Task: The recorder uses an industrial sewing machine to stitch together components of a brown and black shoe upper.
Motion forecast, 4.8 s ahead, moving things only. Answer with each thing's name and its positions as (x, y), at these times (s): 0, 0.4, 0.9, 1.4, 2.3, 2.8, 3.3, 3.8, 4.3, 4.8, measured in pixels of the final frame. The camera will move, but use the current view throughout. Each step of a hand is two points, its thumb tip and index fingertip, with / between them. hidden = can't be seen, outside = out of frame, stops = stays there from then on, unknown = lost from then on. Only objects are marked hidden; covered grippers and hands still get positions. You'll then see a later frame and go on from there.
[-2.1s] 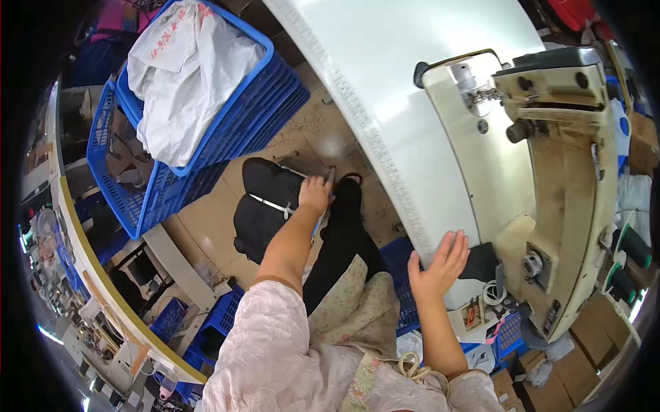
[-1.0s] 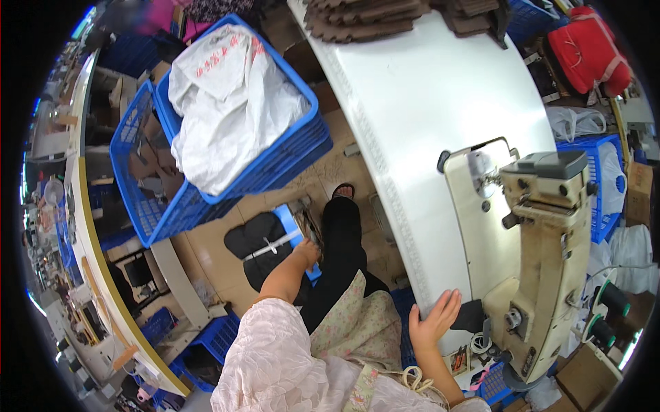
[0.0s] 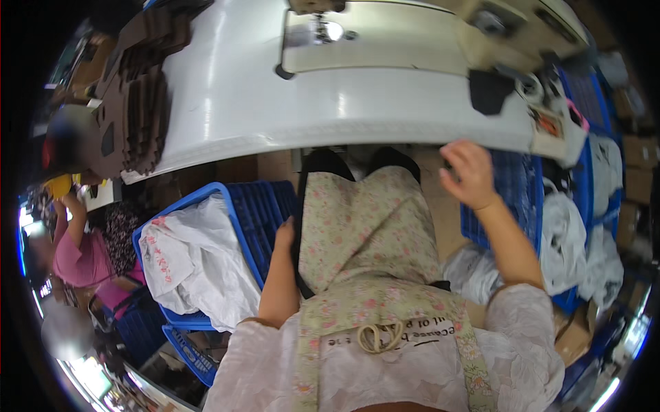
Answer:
brown shoe upper: (111, 103) (111, 103) (111, 103) (111, 103) (112, 96) (91, 87) (73, 97) (137, 113) (232, 139) (250, 140)
dark grey fabric patch: (490, 91) (490, 91) (490, 91) (487, 83) (488, 88) (489, 89) (485, 102) (488, 122) (378, 151) (311, 182)
left hand: (291, 213)/(299, 222) (314, 223)/(317, 234) (287, 206)/(289, 220) (245, 190)/(259, 184) (132, 92)/(111, 113) (79, 84)/(83, 87) unknown
right hand: (447, 173)/(448, 152) (412, 233)/(407, 245) (411, 212)/(408, 221) (462, 93)/(490, 100) (464, 99)/(499, 107) (463, 100)/(497, 105) (457, 117)/(498, 118) (482, 122)/(478, 126) (396, 151)/(382, 142) (351, 153)/(357, 160)

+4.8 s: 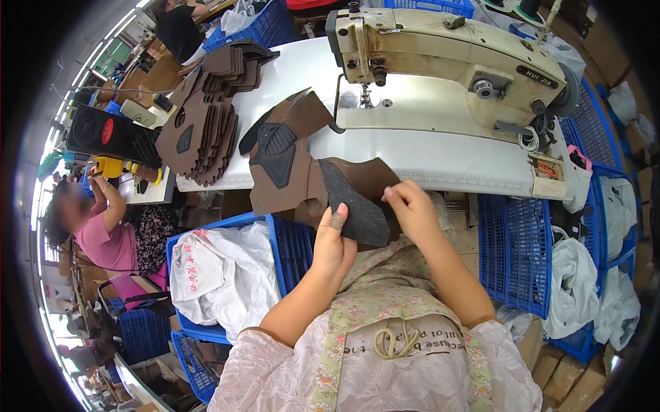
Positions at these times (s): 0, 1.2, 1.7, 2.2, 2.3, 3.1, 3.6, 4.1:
brown shoe upper: (307, 173) (352, 157) (352, 156) (351, 154) (351, 154) (348, 139) stops
dark grey fabric patch: (354, 206) (354, 137) (355, 139) (355, 138) (355, 138) (350, 128) (350, 130) (349, 133)
left hand: (341, 205)/(350, 195) (347, 138)/(356, 120) (342, 137)/(355, 120) (342, 137)/(360, 122) (342, 137)/(360, 122) (326, 126)/(356, 112) stops
right hand: (384, 192)/(388, 199) (370, 155)/(393, 122) unknown

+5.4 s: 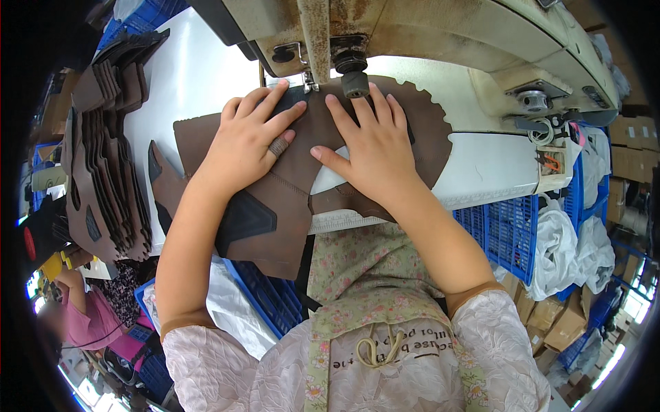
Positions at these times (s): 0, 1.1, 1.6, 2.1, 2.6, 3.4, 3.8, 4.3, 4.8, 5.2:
brown shoe upper: (297, 165) (296, 165) (297, 166) (296, 161) (302, 163) (306, 159) (316, 158) (318, 157) (334, 149) (331, 153)
dark grey fabric patch: (287, 100) (288, 100) (285, 102) (284, 101) (282, 101) (266, 103) (266, 105) (267, 105) (274, 104) (284, 99)
left hand: (284, 132)/(300, 104) (280, 132)/(296, 104) (283, 131)/(299, 103) (264, 141)/(294, 107) (256, 158)/(295, 109) (254, 158)/(290, 114) (273, 152)/(297, 110) (268, 159)/(296, 118) (294, 150)/(308, 110) (291, 160)/(311, 116)

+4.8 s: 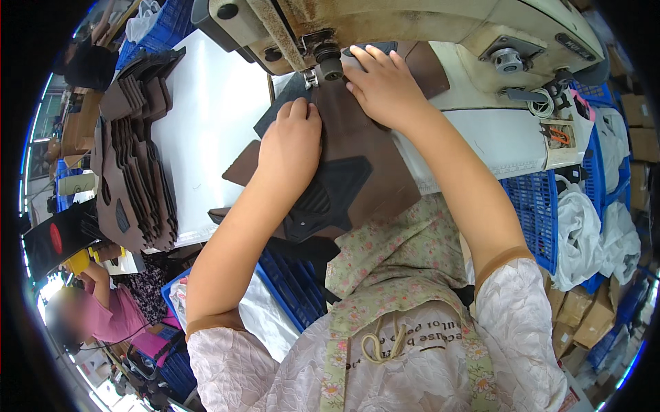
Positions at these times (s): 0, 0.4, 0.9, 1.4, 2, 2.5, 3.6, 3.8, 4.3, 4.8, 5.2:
brown shoe upper: (340, 139) (337, 142) (342, 129) (328, 133) (336, 128) stops
dark grey fabric patch: (283, 103) (290, 97) (287, 92) stops
left hand: (304, 142)/(313, 106) (301, 149)/(315, 110) (312, 137)/(319, 102) (296, 137)/(314, 102) (290, 137)/(313, 107) (293, 141)/(315, 110) (293, 141)/(315, 109) (290, 141)/(314, 108) (290, 139)/(316, 106) (289, 138)/(315, 110) (295, 138)/(320, 106)
right hand: (349, 85)/(340, 64) (347, 115)/(345, 87) (351, 101)/(345, 76) (350, 152)/(341, 131) (362, 191)/(339, 171) (376, 189)/(351, 176) (412, 190)/(388, 153) (444, 172)/(420, 159) (392, 207)/(364, 171) (363, 193)/(343, 167) (362, 190)/(344, 165)

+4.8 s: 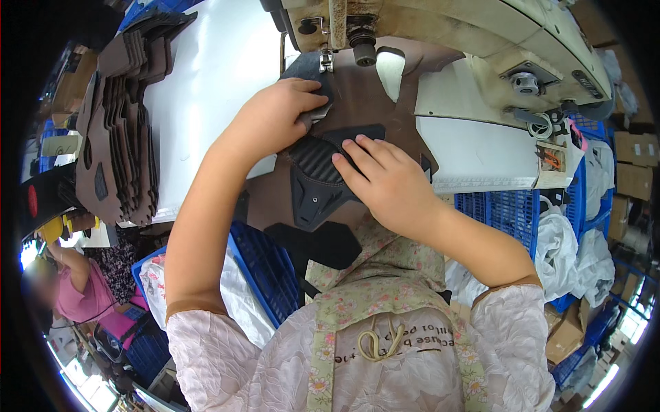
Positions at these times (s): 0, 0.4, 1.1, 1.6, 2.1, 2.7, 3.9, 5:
brown shoe upper: (345, 117) (346, 114) (339, 105) (334, 101) (332, 96) (331, 95) (338, 90) (342, 89)
dark grey fabric patch: (304, 72) (301, 72) (300, 63) (297, 61) (297, 56) (297, 58) (302, 61) (304, 61)
left hand: (292, 120)/(324, 96) (298, 121)/(330, 93) (289, 101)/(318, 88) (283, 95)/(312, 83) (282, 87)/(305, 76) (275, 84)/(305, 70) (278, 88)/(305, 75) (285, 91)/(312, 77)
right hand: (361, 186)/(346, 157) (361, 183)/(346, 156) (344, 169)/(330, 141) (324, 166)/(313, 137) (318, 154)/(309, 127) (320, 152)/(311, 127) (337, 151)/(330, 132) (359, 143)/(346, 127)

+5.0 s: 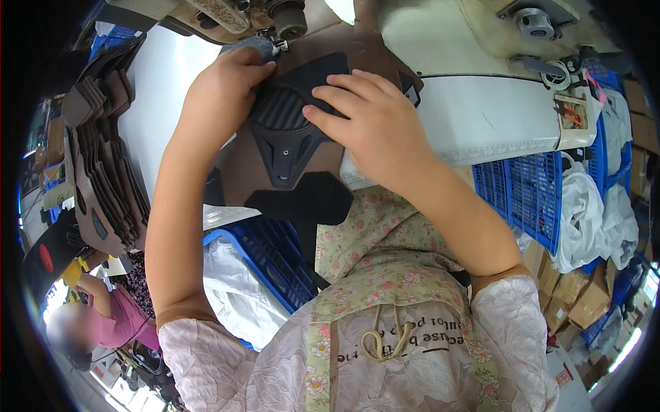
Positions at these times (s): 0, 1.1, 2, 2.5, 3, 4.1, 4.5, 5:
brown shoe upper: (304, 67) (300, 63) (310, 57) (310, 53) (300, 52) (307, 54) stops
dark grey fabric patch: (251, 48) (242, 50) (239, 52) (235, 55) (232, 53) (258, 53) stops
left hand: (245, 84)/(271, 62) (273, 82)/(267, 60) (312, 79)/(286, 63) (303, 93)/(285, 62) (283, 79)/(275, 68) (275, 61)/(264, 32) stops
right hand: (335, 126)/(316, 110) (377, 77)/(339, 73) (357, 114)/(361, 68) (328, 140)/(320, 72) (333, 171)/(303, 84) (281, 113)/(282, 108) (293, 117)/(285, 105) (303, 108)/(289, 101)

